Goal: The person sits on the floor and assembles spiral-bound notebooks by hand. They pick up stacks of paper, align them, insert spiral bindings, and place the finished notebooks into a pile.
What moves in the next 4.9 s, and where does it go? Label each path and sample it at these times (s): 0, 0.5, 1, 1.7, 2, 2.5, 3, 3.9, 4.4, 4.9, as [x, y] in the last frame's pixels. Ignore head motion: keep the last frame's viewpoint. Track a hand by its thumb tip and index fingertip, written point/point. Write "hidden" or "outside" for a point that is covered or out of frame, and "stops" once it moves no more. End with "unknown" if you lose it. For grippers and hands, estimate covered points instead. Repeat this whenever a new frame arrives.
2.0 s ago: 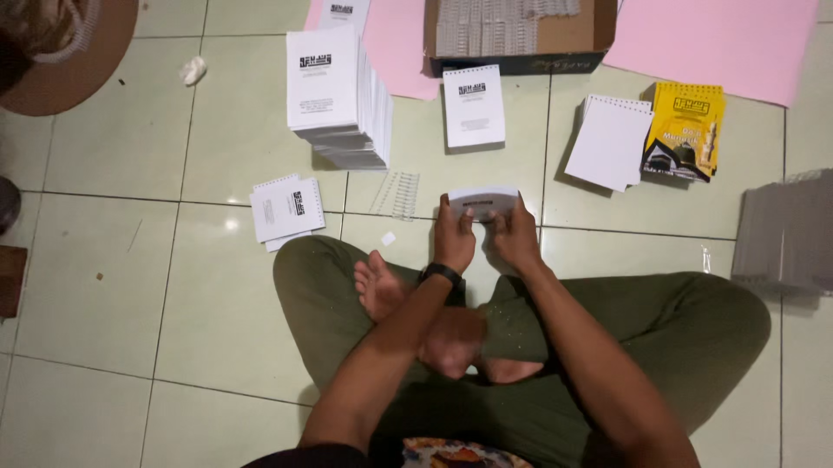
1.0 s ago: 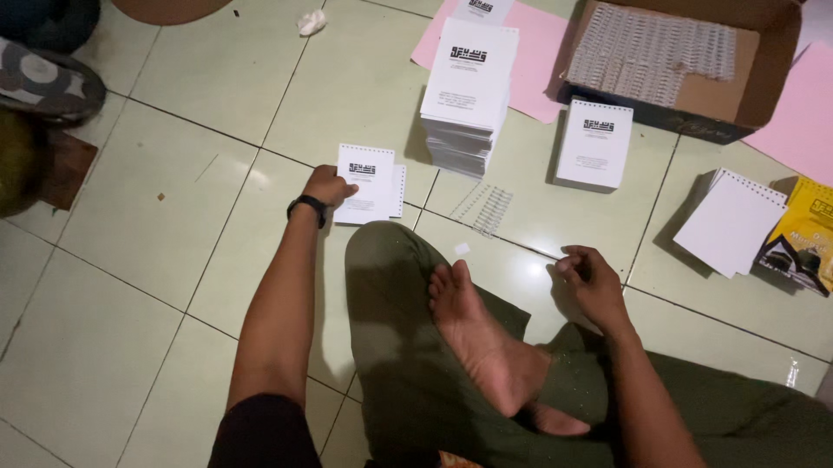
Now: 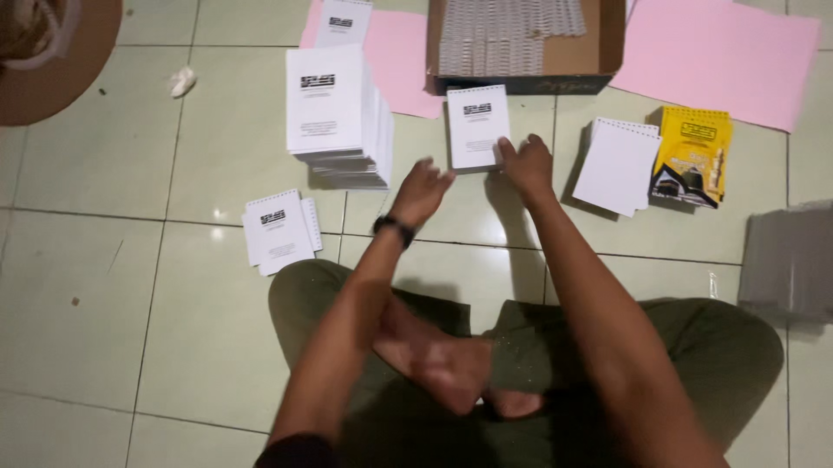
white punched paper stack: [478, 126] [483, 143] [492, 197] [504, 200] [503, 201] [504, 201] [505, 200] [501, 210] stops
left hand: [456, 166]/[436, 157] [469, 178]/[455, 162] [493, 187]/[461, 163] [502, 217]/[472, 165] [496, 217]/[466, 163] [496, 218]/[473, 167] [495, 215]/[479, 179] [498, 212]/[475, 182] [486, 201]/[451, 182] [495, 259]/[508, 210]
right hand: [504, 136]/[532, 137] [496, 162]/[506, 164] [508, 226]/[528, 184] [503, 228]/[513, 200] [496, 238]/[540, 181] [536, 234]/[585, 163] [514, 222]/[531, 179] [509, 218]/[524, 179] [501, 213]/[511, 213] [509, 207]/[526, 205]

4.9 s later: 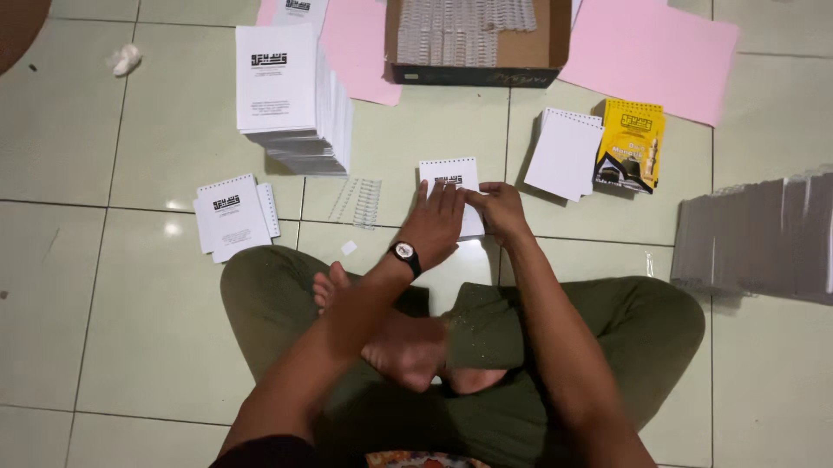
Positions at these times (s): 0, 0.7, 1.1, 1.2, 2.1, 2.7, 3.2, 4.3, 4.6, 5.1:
left hand: [450, 241]/[461, 192] [452, 221]/[457, 194] [453, 219]/[456, 193] [454, 219]/[454, 194] [455, 216]/[463, 188] [459, 218]/[449, 201] [460, 216]/[450, 198] [459, 216]/[455, 197] [459, 217]/[455, 195] [458, 223]/[462, 209]
right hand: [462, 189]/[480, 189] [503, 192]/[477, 216] [496, 197]/[476, 218] [495, 198]/[476, 218] [488, 201]/[475, 216] [487, 202]/[475, 215] [485, 205]/[474, 216] [484, 207]/[474, 217] [483, 208]/[474, 217] [482, 226]/[476, 222]

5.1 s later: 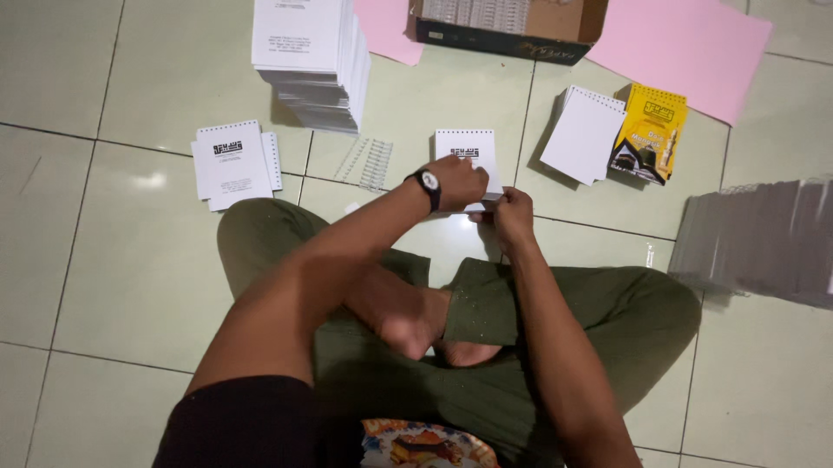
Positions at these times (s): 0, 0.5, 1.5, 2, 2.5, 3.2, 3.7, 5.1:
white punched paper stack: [467, 169] [476, 87] [451, 132] [453, 146] stops
white punched paper stack: hidden [512, 209] [527, 201] stops
left hand: [469, 195]/[474, 181] [478, 125]/[471, 106] [454, 157]/[453, 139] [463, 161]/[454, 139] [466, 157]/[454, 138] [468, 156]/[454, 138] stops
right hand: [494, 200]/[487, 196] [533, 219]/[546, 214] [504, 169]/[482, 173] [496, 165]/[462, 175] [502, 158]/[461, 169] [505, 158]/[462, 168] [504, 159]/[462, 168] [503, 164]/[463, 175]

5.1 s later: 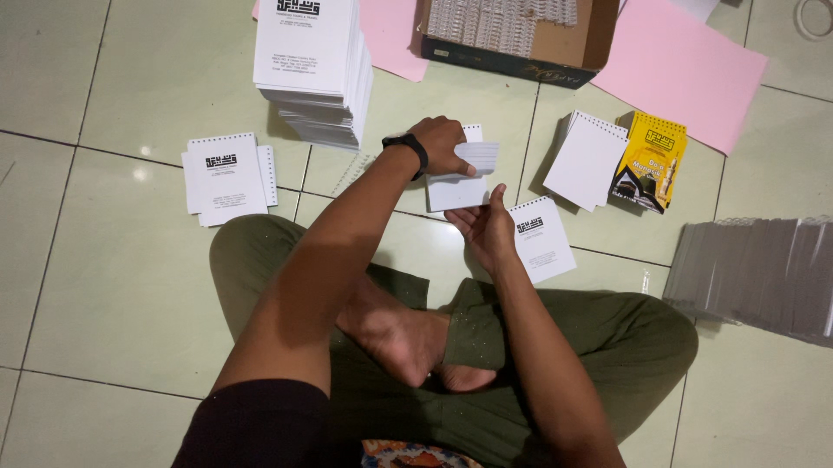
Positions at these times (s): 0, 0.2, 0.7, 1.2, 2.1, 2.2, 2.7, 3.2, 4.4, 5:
white punched paper stack: [457, 168] [456, 168] [456, 168] [456, 168] [443, 164] [439, 175] [439, 193] [450, 195] stops
left hand: [476, 173]/[456, 161] [475, 171]/[457, 160] [474, 171]/[456, 162] [473, 174]/[456, 163] [434, 173]/[420, 148] [431, 186]/[420, 159] [432, 199]/[420, 183] [459, 219]/[458, 218] [468, 192]/[453, 185] [473, 189]/[455, 185]
right hand: [507, 187]/[465, 194] [506, 186]/[465, 193] [509, 182]/[464, 191] [503, 182]/[461, 192] [575, 254]/[571, 257] [569, 255]/[567, 258] [576, 230]/[577, 217] [504, 199]/[459, 198] [506, 203]/[466, 204] [507, 203]/[466, 205]

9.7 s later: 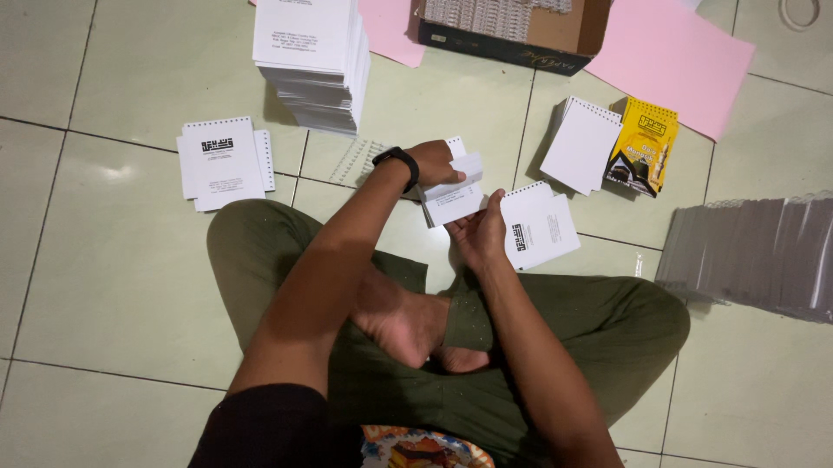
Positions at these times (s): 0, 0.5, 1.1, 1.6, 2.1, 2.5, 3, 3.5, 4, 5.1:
white punched paper stack: [449, 181] [450, 181] [448, 183] [441, 168] [439, 222] [461, 229] [453, 169] [454, 169] [467, 198] [467, 192]
left hand: [468, 181]/[446, 178] [467, 180]/[447, 178] [464, 201]/[461, 183] [418, 176]/[419, 153] [422, 265]/[428, 231] [458, 289]/[450, 227] [436, 168]/[425, 138] [440, 170]/[425, 154] [459, 187]/[451, 180] [465, 183]/[460, 172]
right hand: [505, 189]/[462, 190] [504, 190]/[463, 191] [464, 205]/[472, 215] [554, 236]/[557, 235] [542, 235]/[551, 232] [475, 239]/[477, 209] [458, 183]/[468, 162] [466, 179]/[472, 171] [476, 219]/[488, 195] [647, 182]/[642, 180]

